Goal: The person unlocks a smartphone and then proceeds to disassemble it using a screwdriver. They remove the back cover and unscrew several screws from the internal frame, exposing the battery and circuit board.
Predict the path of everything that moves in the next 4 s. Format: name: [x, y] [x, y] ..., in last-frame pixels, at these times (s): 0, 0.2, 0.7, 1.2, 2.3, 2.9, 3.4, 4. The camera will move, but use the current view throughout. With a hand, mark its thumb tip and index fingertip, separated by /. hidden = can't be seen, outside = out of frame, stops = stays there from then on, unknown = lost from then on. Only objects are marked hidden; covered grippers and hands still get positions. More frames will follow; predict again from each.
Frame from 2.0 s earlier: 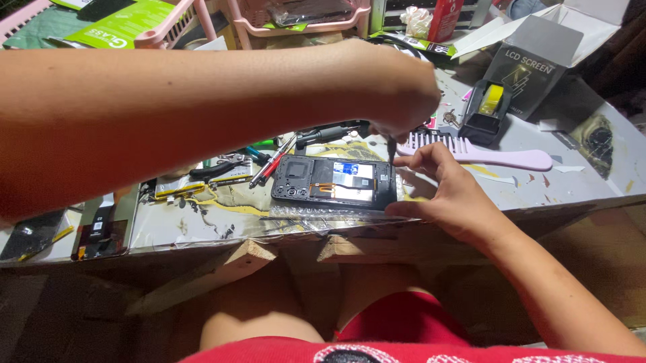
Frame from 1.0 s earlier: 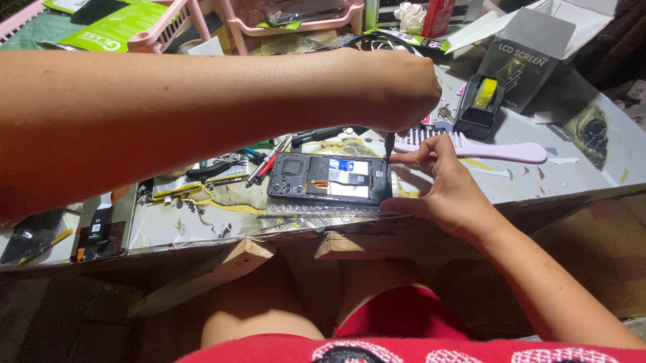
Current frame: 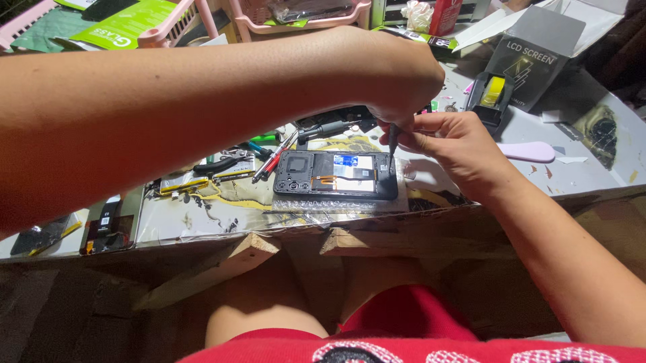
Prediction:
silver precision screwdriver: [393, 134] [392, 116] [389, 133] [389, 134] [400, 139] [398, 136] [393, 135] [399, 137]
left hand: [413, 125]/[397, 104] [394, 112]/[378, 87] [382, 124]/[380, 99] [385, 124]/[382, 106] [398, 127]/[400, 109] [407, 108]/[406, 101] [398, 130]/[400, 104] [415, 134]/[396, 125]
right hand: [403, 134]/[388, 129] [405, 151]/[393, 121] [393, 199]/[401, 129] [394, 198]/[401, 132] [392, 205]/[407, 133] [394, 203]/[407, 135] stops

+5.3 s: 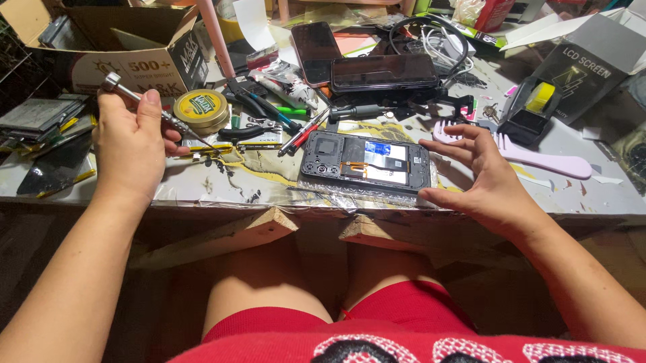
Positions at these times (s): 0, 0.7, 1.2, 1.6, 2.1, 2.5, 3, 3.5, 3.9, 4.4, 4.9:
silver precision screwdriver: [161, 113] [164, 115] [164, 114] [322, 114] [386, 136] [388, 138] [388, 140] [388, 140] [391, 139] [412, 126] [438, 129]
left hand: [156, 92]/[148, 101] [156, 92]/[151, 104] [153, 91]/[150, 106] [319, 97]/[324, 112] [379, 112]/[383, 130] [382, 117]/[382, 134] [384, 118]/[383, 134] [385, 117]/[384, 135] [386, 119]/[386, 127] [423, 117]/[408, 111] [450, 124]/[435, 100]
right hand: [425, 198]/[446, 136] [425, 198]/[446, 136] [425, 198]/[445, 136] [425, 195]/[446, 136] [436, 193]/[437, 150] [433, 172]/[430, 149] [428, 181]/[429, 148] [428, 181]/[430, 147] [428, 179]/[429, 148] [430, 201]/[427, 144] [429, 192]/[432, 144]

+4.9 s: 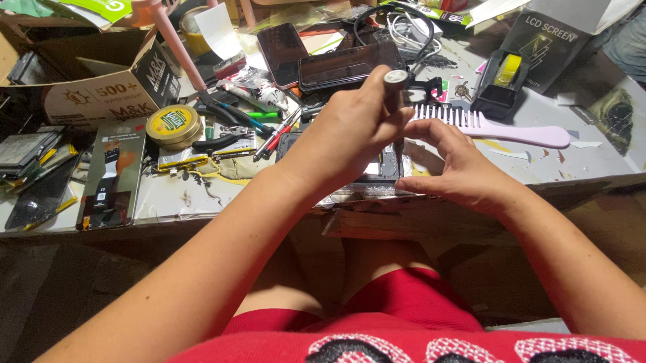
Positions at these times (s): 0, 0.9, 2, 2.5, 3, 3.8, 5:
silver precision screwdriver: [397, 121] hidden hidden hidden hidden hidden [194, 73]
left hand: [407, 115]/[390, 92] [439, 140]/[452, 121] [432, 151]/[449, 130] [426, 156]/[433, 133] [442, 144]/[457, 131] [428, 139]/[438, 127] [175, 86]/[172, 78]
right hand: [402, 184]/[402, 135] [406, 186]/[404, 136] [403, 188]/[410, 160] [407, 187]/[406, 134] [404, 186]/[399, 161] [402, 190]/[404, 137] [398, 175]/[396, 137]

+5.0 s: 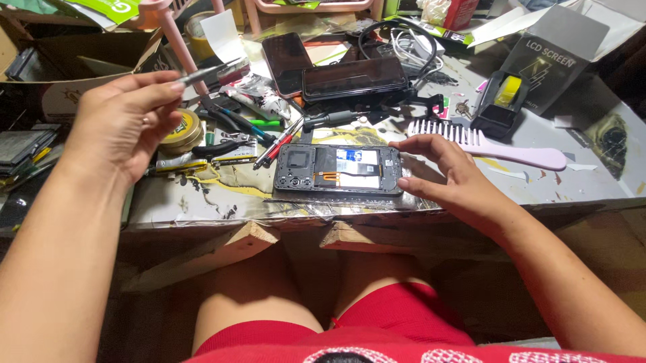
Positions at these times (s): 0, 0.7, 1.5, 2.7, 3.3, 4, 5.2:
silver precision screwdriver: [200, 76] [151, 102] [151, 125] [264, 134] [265, 134] [270, 117] [283, 110]
left hand: [181, 87]/[178, 80] [158, 91]/[156, 100] [153, 112]/[145, 119] [255, 118]/[262, 126] [257, 118]/[262, 129] [260, 97]/[267, 106] [286, 95]/[283, 102]
right hand: [400, 187]/[398, 149] [398, 190]/[399, 150] [399, 190]/[399, 149] [326, 206]/[320, 172] [325, 209]/[322, 167] [328, 157]/[329, 143] [325, 167]/[327, 155]

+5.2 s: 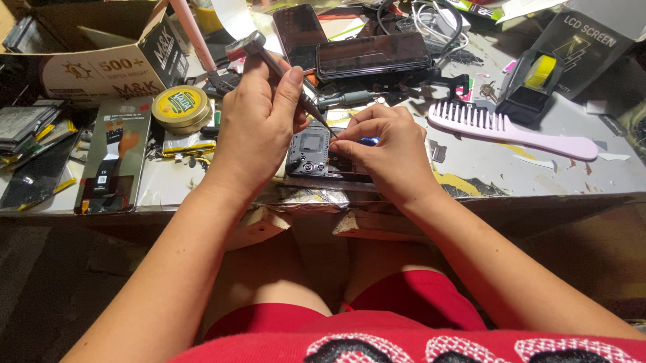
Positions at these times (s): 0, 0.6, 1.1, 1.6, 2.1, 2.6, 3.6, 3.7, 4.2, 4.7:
silver precision screwdriver: [293, 87] [295, 96] [276, 99] [279, 104] [282, 103] [292, 97] [325, 103] [323, 101] [328, 113] [323, 114]
left hand: [297, 70]/[293, 78] [302, 81]/[296, 82] [273, 72]/[275, 89] [278, 80]/[276, 96] [282, 77]/[277, 94] [300, 78]/[297, 88] [323, 100]/[308, 77] [316, 98]/[315, 81] [319, 118]/[315, 89] [321, 105]/[311, 87]
right hand: [336, 150]/[338, 137] [323, 188]/[329, 152] [321, 186]/[330, 154] [321, 190]/[329, 153] [321, 188]/[330, 154] [321, 190]/[329, 154] [328, 190]/[335, 155] stops

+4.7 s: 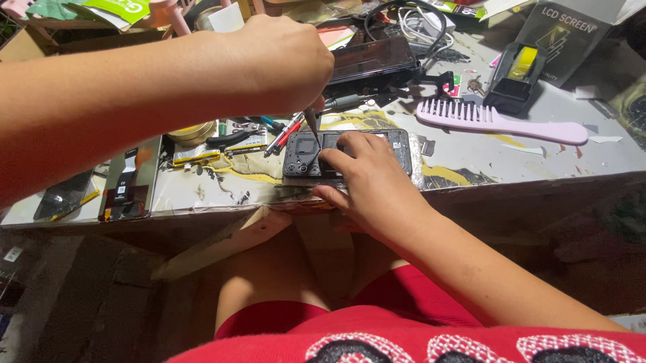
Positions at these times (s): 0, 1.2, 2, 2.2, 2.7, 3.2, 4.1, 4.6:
silver precision screwdriver: [311, 119] [318, 119] [317, 130] [305, 120] [271, 38] [257, 107] [153, 144] [138, 145]
left hand: [308, 111]/[298, 96] [307, 121]/[312, 108] [311, 113]/[316, 122] [299, 120]/[313, 99] [265, 35]/[265, 31] [259, 109]/[262, 100] [142, 136]/[136, 133] [119, 133]/[122, 134]
right hand: [321, 191]/[323, 156] [319, 193]/[325, 156] [317, 197]/[323, 156] [319, 196]/[322, 157] [317, 197]/[320, 157] [304, 210]/[317, 151] unknown

